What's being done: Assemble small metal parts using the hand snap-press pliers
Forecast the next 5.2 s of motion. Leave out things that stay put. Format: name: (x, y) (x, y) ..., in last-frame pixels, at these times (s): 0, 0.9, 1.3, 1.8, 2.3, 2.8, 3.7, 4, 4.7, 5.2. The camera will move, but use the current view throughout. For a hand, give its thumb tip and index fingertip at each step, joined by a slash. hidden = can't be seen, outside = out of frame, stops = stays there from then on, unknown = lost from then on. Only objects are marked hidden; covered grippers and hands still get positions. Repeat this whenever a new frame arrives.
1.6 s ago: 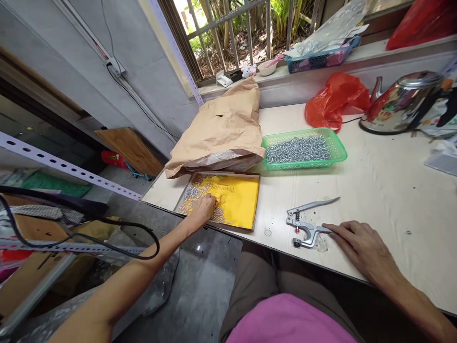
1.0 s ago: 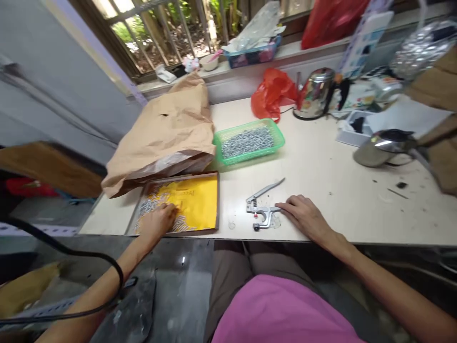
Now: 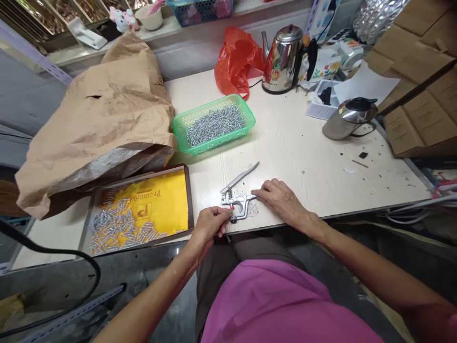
silver snap-press pliers: (239, 198) (239, 200) (240, 200) (240, 200) (241, 202) (241, 202) (243, 201) (243, 203) (255, 195) (253, 190)
small metal pin: (231, 212) hidden hidden (234, 216) (236, 218) (238, 219) (239, 218) (239, 218) hidden hidden
left hand: (234, 211)/(229, 218) (243, 229)/(248, 226) (241, 223)/(242, 223) (238, 214)/(231, 222) (240, 219)/(235, 226) (241, 220)/(235, 228) (244, 220)/(238, 226) (245, 220)/(236, 228) (256, 203)/(253, 192) (255, 199)/(252, 188)
right hand: (260, 196)/(254, 195) (246, 171)/(248, 177) (246, 171)/(249, 176) (247, 171)/(249, 177) (246, 172)/(249, 177) (247, 172)/(249, 177) (259, 208)/(248, 179) (259, 206)/(257, 188) (261, 201)/(261, 191) (258, 198)/(256, 186)

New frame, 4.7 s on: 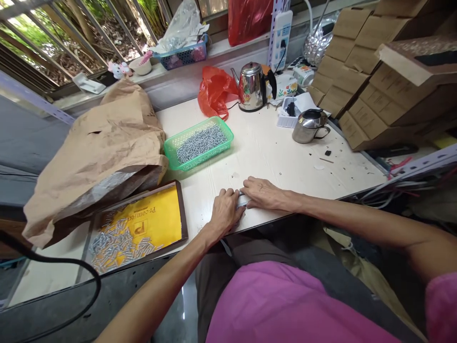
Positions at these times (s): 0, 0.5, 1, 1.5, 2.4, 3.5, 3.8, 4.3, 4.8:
silver snap-press pliers: (241, 200) (239, 197) (225, 205) (226, 219) (226, 210) (227, 208) (228, 208) (227, 208) (238, 203)
small metal pin: hidden hidden hidden hidden (179, 228) (220, 220) (220, 220) (219, 221) hidden
left hand: (242, 207)/(239, 197) (240, 204)/(238, 194) (258, 221)/(257, 205) (149, 248)/(155, 243) (177, 230)/(180, 231) (227, 221)/(218, 228) (227, 221)/(220, 228) (218, 216)/(215, 227) (240, 212)/(237, 196)
right hand: (246, 205)/(246, 195) (243, 202)/(241, 192) (230, 190)/(229, 191) (210, 215)/(212, 219) (243, 214)/(241, 213) (243, 216)/(239, 200) (244, 215)/(233, 184) (242, 210)/(234, 193) (246, 211)/(239, 193)

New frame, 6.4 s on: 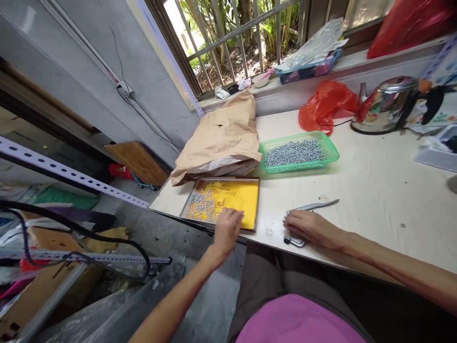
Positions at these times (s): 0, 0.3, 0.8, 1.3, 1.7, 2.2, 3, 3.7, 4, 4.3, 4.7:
silver snap-press pliers: (301, 227) (302, 224) (307, 219) (305, 220) (305, 219) (304, 220) (303, 221) (315, 217) (316, 214) (299, 218) (291, 223)
small metal pin: hidden hidden (261, 209) (291, 224) (291, 227) (292, 230) (292, 229) hidden hidden hidden hidden
left hand: (244, 218)/(246, 216) (225, 209)/(224, 215) (261, 209)/(258, 210) (295, 223)/(289, 227) (294, 227)/(289, 232) (297, 231)/(289, 235) (294, 227)/(291, 226) (317, 223)/(313, 217) (316, 223)/(315, 214) (336, 250)/(338, 233) (342, 260)/(340, 240)
right hand: (292, 225)/(290, 228) (296, 161)/(292, 160) (317, 219)/(312, 212) (327, 231)/(322, 232) (328, 231)/(320, 231) (321, 240)/(313, 203) (320, 232)/(313, 207) (323, 222)/(324, 219) (322, 222)/(321, 212) (323, 204)/(324, 202) (295, 222)/(295, 223)

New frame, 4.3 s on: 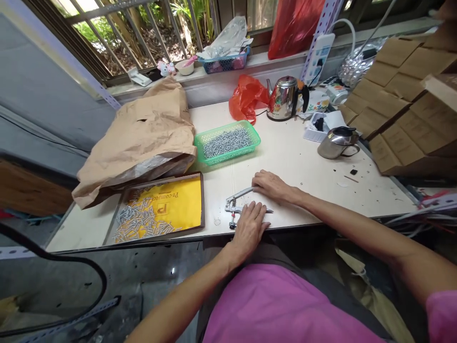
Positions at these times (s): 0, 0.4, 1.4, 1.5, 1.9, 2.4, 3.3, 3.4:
silver snap-press pliers: (241, 205) (235, 212) (242, 210) stops
small metal pin: hidden hidden hidden hidden hidden (209, 205) (236, 219) (236, 219)
left hand: (267, 222)/(267, 208) (272, 229)/(269, 213) (150, 214)/(150, 217) (151, 213)/(150, 216) (151, 206)/(150, 207) (210, 207)/(209, 206) (237, 218)/(234, 224) (237, 219)/(234, 223)
right hand: (255, 187)/(256, 186) (236, 210)/(237, 211) (235, 172)/(230, 167) (242, 186)/(236, 184) (255, 212)/(250, 210) (257, 209)/(253, 211) (262, 208)/(256, 210) (261, 208)/(256, 211)

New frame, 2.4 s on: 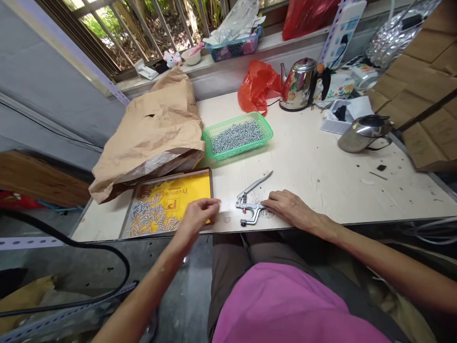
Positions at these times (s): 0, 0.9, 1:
small metal pin: (219, 202) (246, 216) (246, 216)
left hand: (220, 205)/(219, 204) (247, 216)/(244, 221) (248, 216)/(245, 221)

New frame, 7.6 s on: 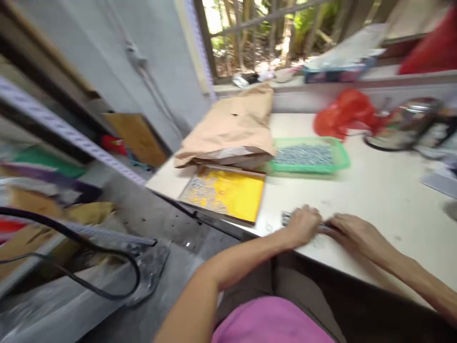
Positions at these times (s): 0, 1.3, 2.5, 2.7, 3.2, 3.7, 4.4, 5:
silver snap-press pliers: (321, 227) (303, 218) (309, 223) (309, 223) (309, 223) (309, 223) (310, 217) (312, 217)
small metal pin: hidden hidden hidden hidden hidden (297, 212) (305, 223) (302, 224)
left hand: (329, 231)/(318, 226) (293, 223)/(283, 224) (208, 183)/(209, 187) (211, 180)/(214, 181) (216, 176)/(217, 179) (301, 210)/(292, 213) (312, 223)/(299, 226) (305, 225)/(298, 228)

